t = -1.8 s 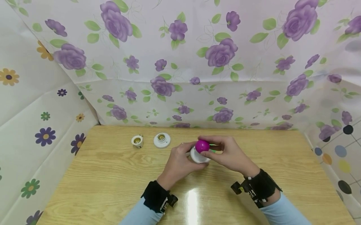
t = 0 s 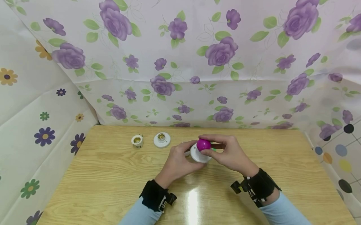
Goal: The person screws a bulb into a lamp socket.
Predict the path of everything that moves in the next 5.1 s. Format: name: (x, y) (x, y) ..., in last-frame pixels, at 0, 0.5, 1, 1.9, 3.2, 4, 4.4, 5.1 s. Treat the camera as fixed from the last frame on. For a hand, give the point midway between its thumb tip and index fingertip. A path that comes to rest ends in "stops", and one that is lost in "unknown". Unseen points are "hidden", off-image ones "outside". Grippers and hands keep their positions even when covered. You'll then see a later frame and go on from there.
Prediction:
magenta light bulb: (204, 145) (203, 144) (201, 144) (201, 141) (199, 138) (200, 139) (202, 142) (221, 132)
white round-base lamp socket: (199, 154) (199, 154) (198, 154) (198, 151) (199, 148) (199, 149) (200, 151) (216, 139)
left hand: (200, 151) (200, 151) (200, 150) (197, 148) (196, 146) (196, 147) (196, 149) (184, 139)
right hand: (199, 144) (199, 144) (197, 143) (201, 141) (202, 147) (199, 148) (199, 149) (216, 140)

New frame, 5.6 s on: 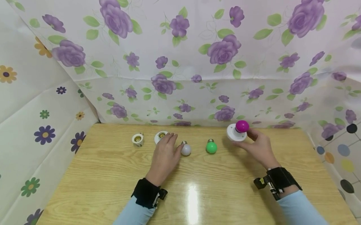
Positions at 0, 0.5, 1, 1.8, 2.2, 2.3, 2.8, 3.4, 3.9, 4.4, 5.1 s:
magenta light bulb: (242, 126) (254, 128) (258, 128) (260, 132) stops
white round-base lamp socket: (236, 133) (248, 135) (255, 136) (256, 139) (256, 139) (256, 139) (259, 138) stops
left hand: (178, 139) (178, 141) (178, 143) (178, 143) (176, 143) (176, 143) (170, 137) (164, 135) (164, 138) (164, 141) (165, 142)
right hand: (235, 135) (246, 136) (252, 137) (252, 140) (252, 141) (252, 141) (256, 133) (230, 137) (218, 145) (215, 149) (213, 151)

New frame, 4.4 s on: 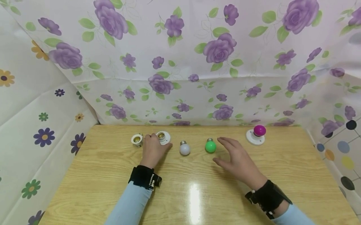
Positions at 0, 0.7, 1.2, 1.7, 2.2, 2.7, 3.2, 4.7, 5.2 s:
white round-base lamp socket: (162, 137) (163, 137) (163, 136) (165, 138) (169, 140) (166, 141) (166, 142) (172, 144) (176, 145)
white light bulb: (184, 149) (184, 149) (184, 149) (184, 149) (184, 149) (184, 149) (185, 147) (203, 149) (211, 142)
left hand: (163, 141) (164, 142) (163, 140) (164, 139) (168, 140) (165, 141) (166, 141) (171, 144) (175, 144)
right hand: (213, 148) (211, 150) (207, 152) (199, 150) (191, 144) (184, 142) (182, 146) (198, 149) (207, 142)

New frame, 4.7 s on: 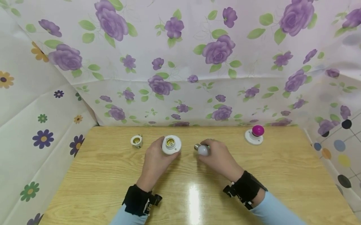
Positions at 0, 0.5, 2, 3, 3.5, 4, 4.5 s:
white round-base lamp socket: (171, 144) (176, 145) (190, 150) stops
white light bulb: (202, 150) (211, 143) (196, 143) stops
left hand: (171, 144) (174, 145) (191, 150) stops
right hand: (197, 149) (206, 143) (193, 142) stops

